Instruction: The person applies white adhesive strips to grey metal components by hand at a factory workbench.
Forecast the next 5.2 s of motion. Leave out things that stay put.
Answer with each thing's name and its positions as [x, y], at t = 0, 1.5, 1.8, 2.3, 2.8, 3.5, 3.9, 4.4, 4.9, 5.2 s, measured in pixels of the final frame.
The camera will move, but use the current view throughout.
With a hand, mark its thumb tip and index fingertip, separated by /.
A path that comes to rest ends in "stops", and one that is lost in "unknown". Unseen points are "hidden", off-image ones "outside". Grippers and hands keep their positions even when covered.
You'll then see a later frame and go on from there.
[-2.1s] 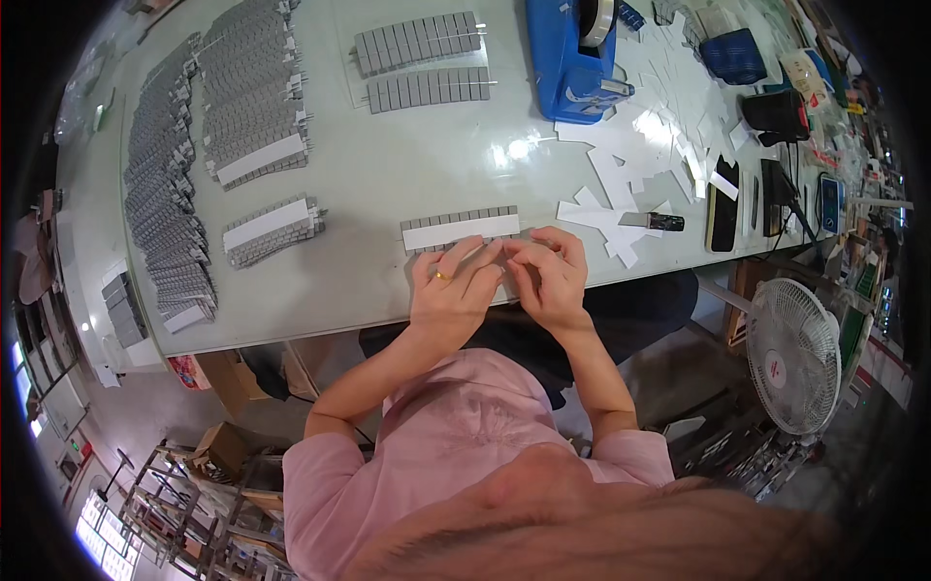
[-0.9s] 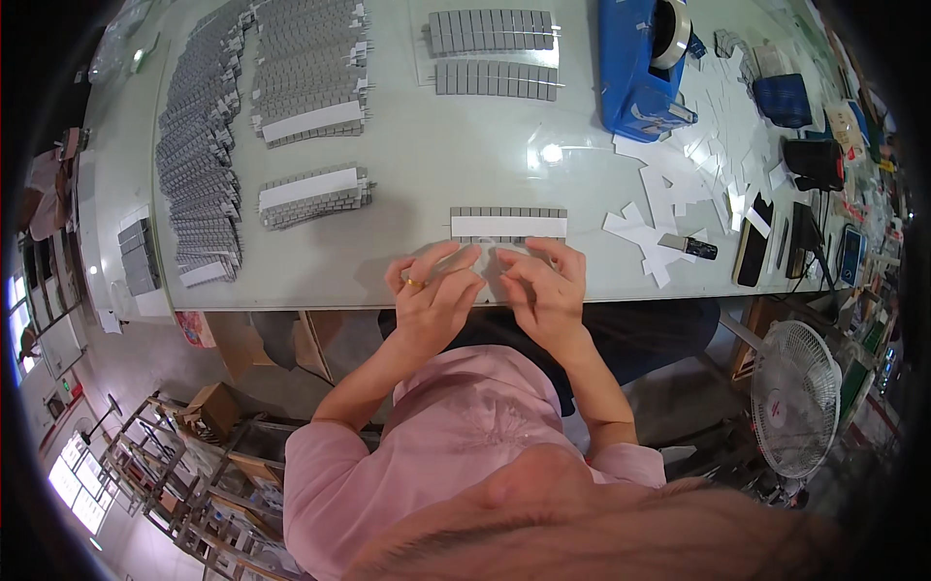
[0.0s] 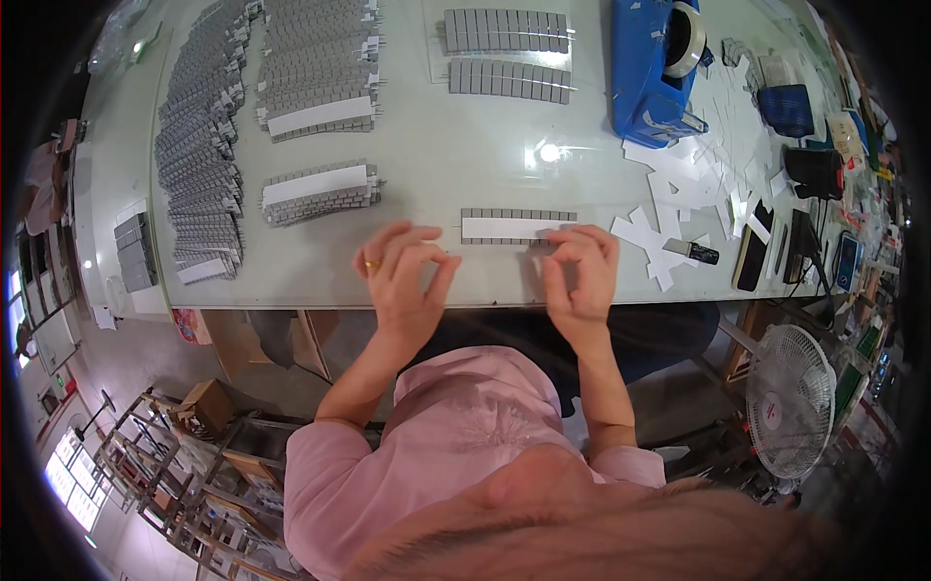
grey segmented strip with white label: [518, 227] [518, 227] [518, 227] [498, 261] [313, 183] [316, 192] [317, 204] hidden hidden hidden
left hand: [457, 262]/[447, 264] [461, 239]/[445, 225] [462, 241]/[447, 227] [496, 305]/[504, 252] [308, 201]/[313, 177] [317, 216]/[308, 160] [319, 223]/[307, 175] [327, 221]/[312, 181] stops
right hand: [545, 258]/[555, 256] [492, 274]/[489, 247] [541, 270]/[545, 246] [609, 271]/[614, 250] [600, 258]/[601, 236] [346, 174]/[341, 144] [350, 200]/[345, 164] [358, 200]/[349, 169] stops

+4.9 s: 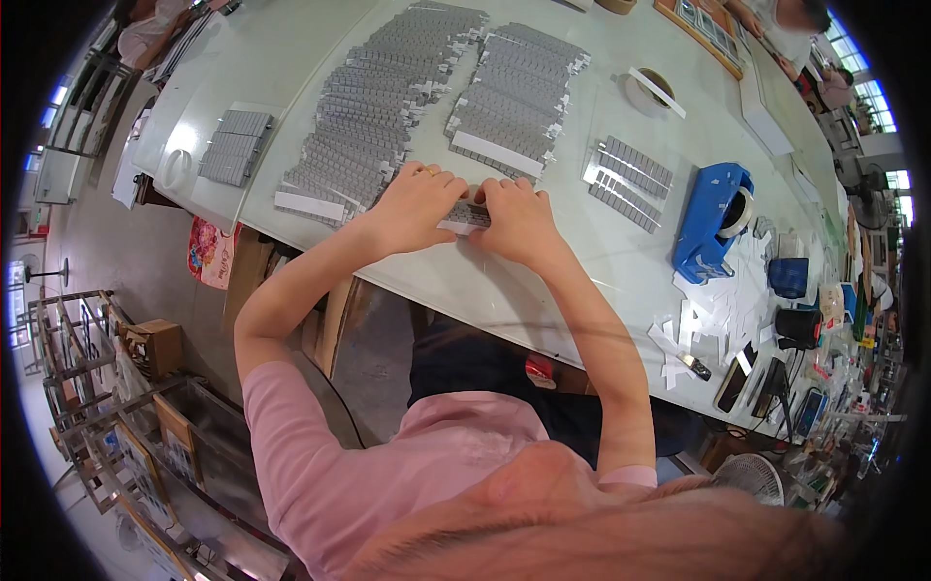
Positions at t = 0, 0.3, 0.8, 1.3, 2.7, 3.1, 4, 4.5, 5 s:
stack of labelled grey strips: [463, 215] [465, 216] [489, 167] [495, 150] hidden hidden hidden hidden hidden
left hand: [448, 234]/[459, 196] [448, 234]/[456, 201] [471, 180]/[482, 153] [473, 167]/[493, 134] [550, 340]/[569, 306] stops
right hand: [476, 236]/[483, 203] [478, 238]/[484, 205] [497, 187]/[505, 161] [502, 173]/[509, 140] [657, 238]/[661, 234] stops

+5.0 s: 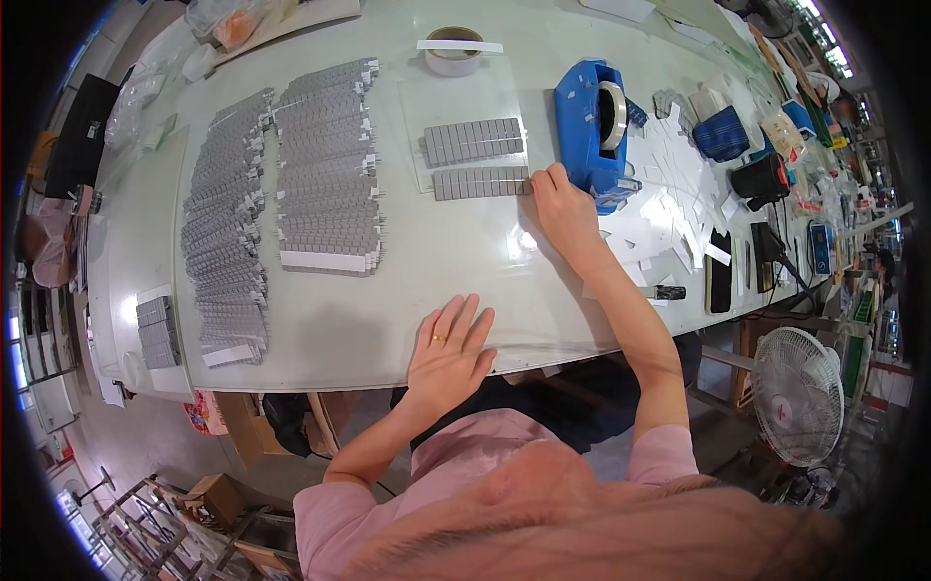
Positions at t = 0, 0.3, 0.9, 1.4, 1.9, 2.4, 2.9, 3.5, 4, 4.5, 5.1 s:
grey segmented metal strip: [482, 183] [483, 183] [483, 182] [489, 186] [525, 237] [529, 252] [508, 282] [497, 312] [497, 312] [489, 312] [517, 320]
grey segmented metal strip: hidden hidden hidden hidden [524, 236] [528, 249] [486, 279] [393, 316] stops
white paper strip: hidden hidden hidden hidden hidden hidden hidden hidden [628, 313] [628, 313] [600, 321]
right hand: [540, 190]/[541, 187] [542, 190]/[542, 188] [544, 191]/[544, 189] [548, 197]/[548, 195] [574, 261]/[576, 260] [574, 277]/[578, 279] [564, 302]/[566, 300] [590, 315]/[589, 305] [681, 295]/[686, 281] [633, 356]/[633, 338] [640, 321]/[636, 315]

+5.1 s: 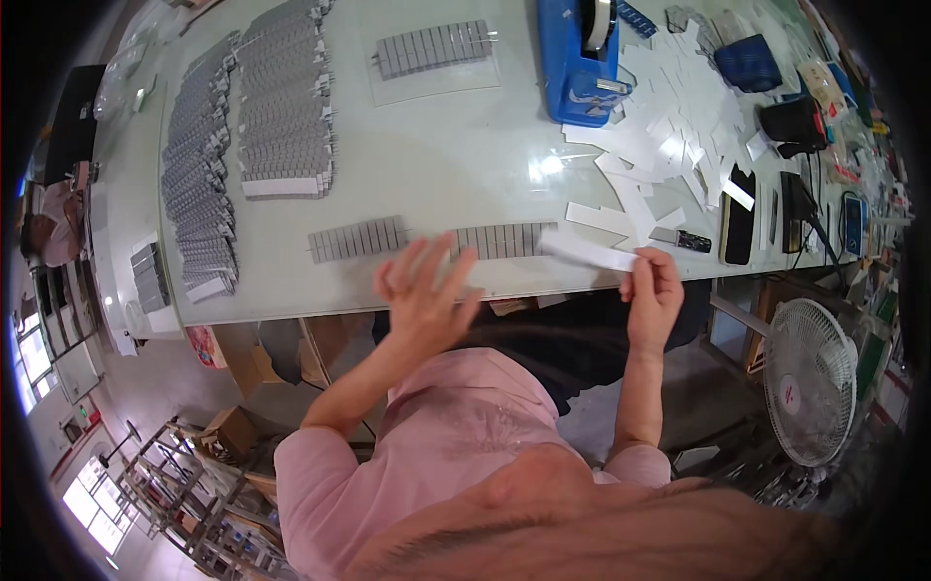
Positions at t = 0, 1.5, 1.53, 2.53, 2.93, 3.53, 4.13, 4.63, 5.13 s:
white paper strip: [589, 253] [479, 244] stops
left hand: [474, 290]/[468, 253] [437, 285]/[435, 255] [437, 285]/[435, 255] [428, 281]/[432, 253] [449, 292]/[454, 267] unknown
right hand: [638, 259]/[634, 251] [542, 233]/[538, 233] [542, 233]/[538, 233] [547, 241]/[549, 230] [513, 271]/[508, 260] [488, 276]/[485, 262] [496, 275]/[493, 262] [616, 110]/[627, 93] [613, 182]/[616, 181]

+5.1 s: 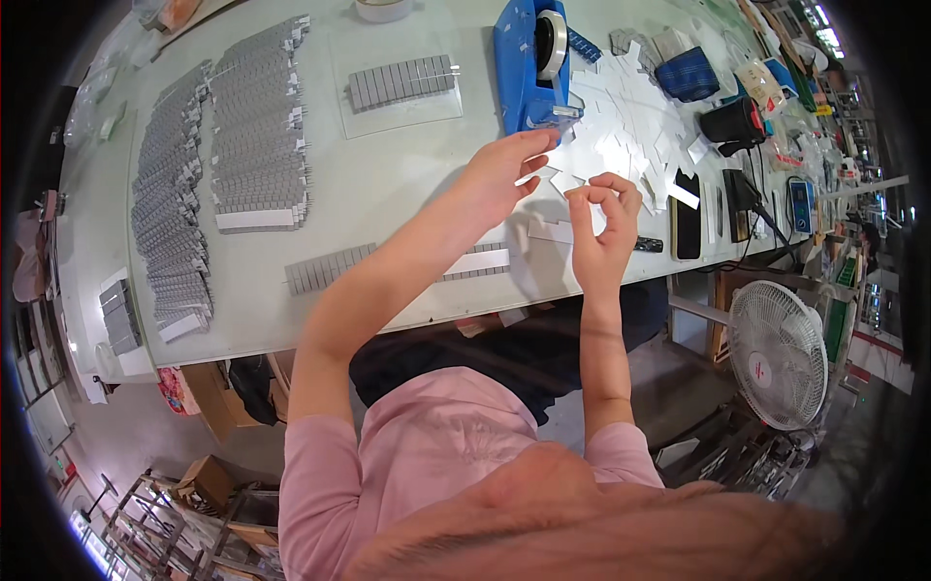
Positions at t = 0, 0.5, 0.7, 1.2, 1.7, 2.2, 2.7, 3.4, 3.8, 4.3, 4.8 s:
grey segmented metal strip: [473, 261] [473, 261] [473, 261] [473, 261] [473, 261] [473, 261] [473, 261] [473, 261] [471, 266] [386, 293] [335, 265]
white paper strip: [476, 261] [476, 261] [476, 261] [476, 261] [476, 261] [476, 261] [476, 261] [476, 261] [479, 264] [391, 292] [337, 264]
piece of clear tape: [570, 167] [571, 178] [553, 203] [501, 273] [467, 309] [463, 289] [460, 276] hidden hidden hidden hidden
left hand: [543, 133]/[554, 135] [569, 125]/[560, 124] [568, 127]/[565, 128] [462, 267]/[448, 253] [421, 327]/[410, 321] [418, 298]/[412, 302] [420, 287]/[412, 290] [412, 284]/[391, 270] [473, 322]/[456, 266] [362, 303]/[372, 290] [318, 283]/[323, 261]
right hand: [571, 198]/[573, 197] [582, 201]/[585, 199] [580, 202]/[584, 198] [541, 279]/[539, 273] [507, 295]/[516, 292] [506, 280]/[516, 280] [502, 273]/[513, 273] [455, 314]/[455, 280] [551, 283]/[558, 255] [675, 210]/[710, 190] [637, 203]/[661, 174]

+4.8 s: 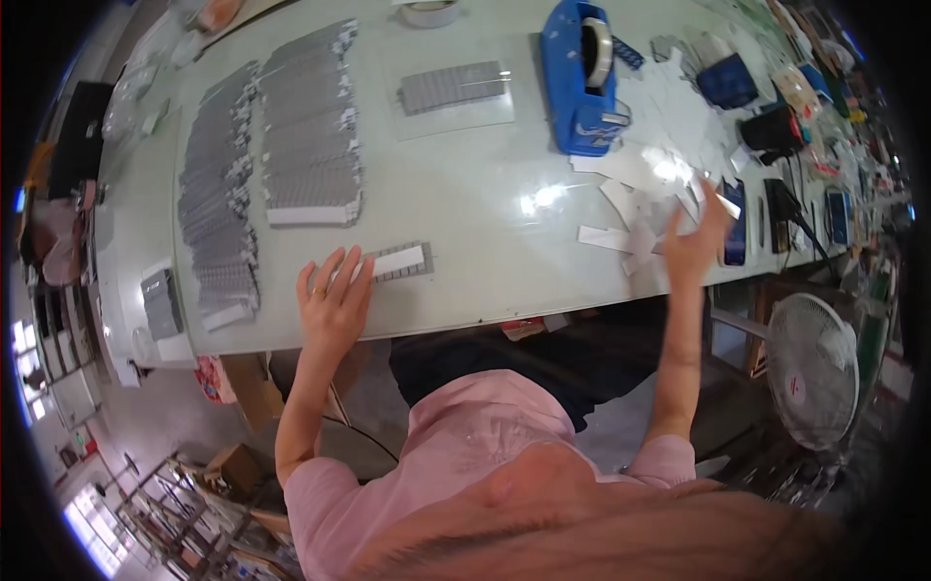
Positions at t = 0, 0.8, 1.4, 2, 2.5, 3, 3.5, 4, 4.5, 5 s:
stack of plain grey segmented strips: [452, 87] [452, 87] [423, 95] [442, 114] [454, 132] [461, 136] stops
left hand: [361, 285]/[366, 263] [442, 308]/[440, 287] [450, 312]/[448, 293] [449, 311]/[450, 291] [449, 311]/[450, 292] [449, 310]/[449, 292] [448, 310]/[448, 292] [443, 311]/[448, 291] [413, 117]/[413, 86] [393, 208]/[394, 188]
right hand: [674, 205]/[696, 176] [398, 96]/[418, 49] [424, 120]/[431, 66] [440, 149]/[451, 85] [448, 172]/[460, 101] [506, 128]/[505, 107] [526, 136]/[528, 133] stops

